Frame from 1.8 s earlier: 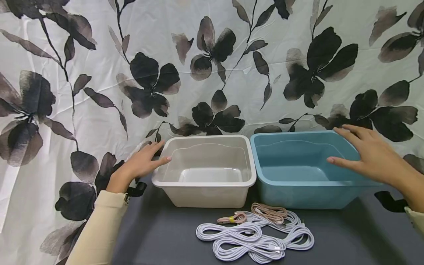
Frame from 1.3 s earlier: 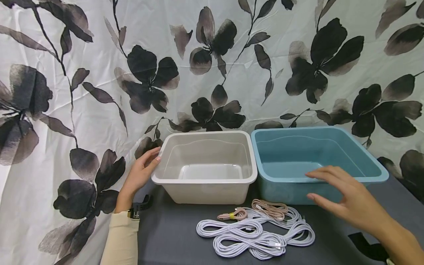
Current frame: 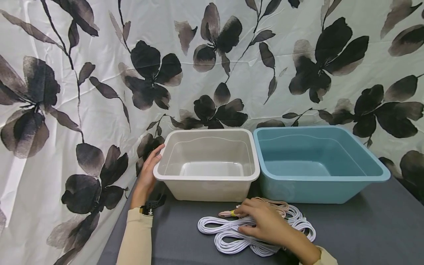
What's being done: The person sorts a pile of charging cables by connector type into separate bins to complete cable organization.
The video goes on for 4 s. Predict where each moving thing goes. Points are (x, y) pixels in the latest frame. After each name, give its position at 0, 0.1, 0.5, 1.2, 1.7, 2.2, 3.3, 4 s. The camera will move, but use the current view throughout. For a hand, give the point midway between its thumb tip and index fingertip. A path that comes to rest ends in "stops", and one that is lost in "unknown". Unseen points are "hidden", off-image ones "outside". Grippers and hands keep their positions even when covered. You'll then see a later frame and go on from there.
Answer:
coiled white cable: (229, 225) (229, 225) (229, 225) (231, 226) (233, 225) (236, 218) (244, 205) (256, 175)
right hand: (242, 223) (239, 222) (234, 223) (236, 228) (238, 228) (238, 221) (244, 208) (259, 177)

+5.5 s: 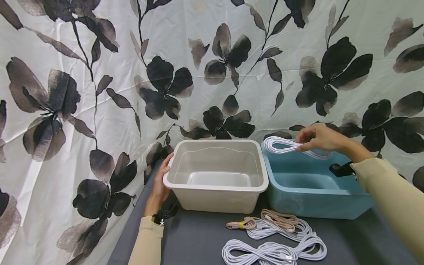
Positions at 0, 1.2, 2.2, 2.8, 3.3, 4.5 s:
coiled white cable: (299, 148) (303, 154) (292, 168) stops
right hand: (301, 148) (306, 154) (304, 154) (278, 196) (251, 220) (245, 228)

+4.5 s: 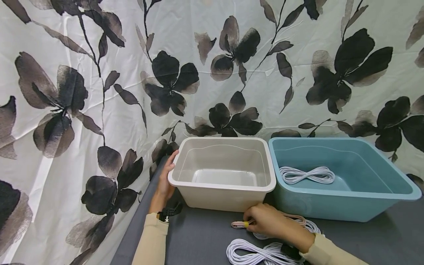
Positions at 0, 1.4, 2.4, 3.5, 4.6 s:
small pink cable with yellow tie: (246, 224) (250, 214) (251, 162) (233, 136) (224, 147)
right hand: (252, 229) (254, 219) (255, 166) (239, 138) (229, 148)

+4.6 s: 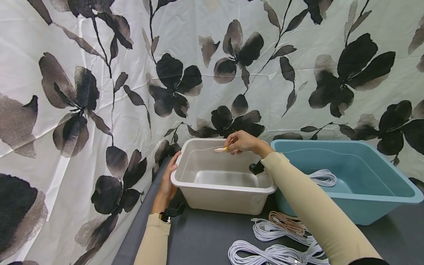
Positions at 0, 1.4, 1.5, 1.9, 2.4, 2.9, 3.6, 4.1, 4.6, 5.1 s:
small pink cable with yellow tie: (226, 149) (224, 184) stops
coiled white cable: (266, 255) (266, 255) (266, 255) (266, 255) (266, 255) (266, 255) (267, 259) (269, 246) (276, 233) (282, 229)
right hand: (231, 150) (286, 187) (289, 200) (297, 231) (302, 244) (277, 255) (268, 263) (272, 250) (277, 239) (283, 233)

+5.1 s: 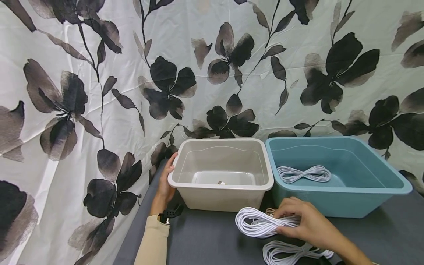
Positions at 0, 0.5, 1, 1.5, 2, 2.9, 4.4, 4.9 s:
coiled white cable: (279, 222) (289, 216) (302, 200) (315, 174) (316, 154) (317, 144) (309, 175) (309, 175)
right hand: (280, 226) (291, 219) (304, 202) (319, 176) (323, 156) (321, 143) (317, 141) (321, 151)

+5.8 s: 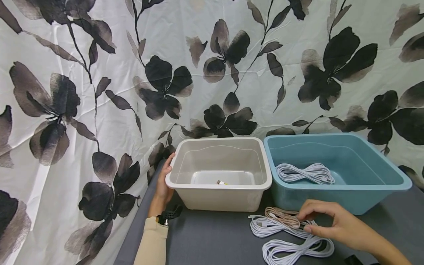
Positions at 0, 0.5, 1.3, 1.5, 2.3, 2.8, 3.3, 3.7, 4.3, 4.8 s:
coiled white cable: (299, 250) (299, 250) (300, 248) (300, 248) (302, 242) (304, 234) (307, 225) (309, 217) (316, 190) (322, 169)
right hand: (308, 223) (302, 236) (305, 249) (305, 250) (306, 244) (311, 236) (314, 226) (316, 218) (322, 192) (330, 169)

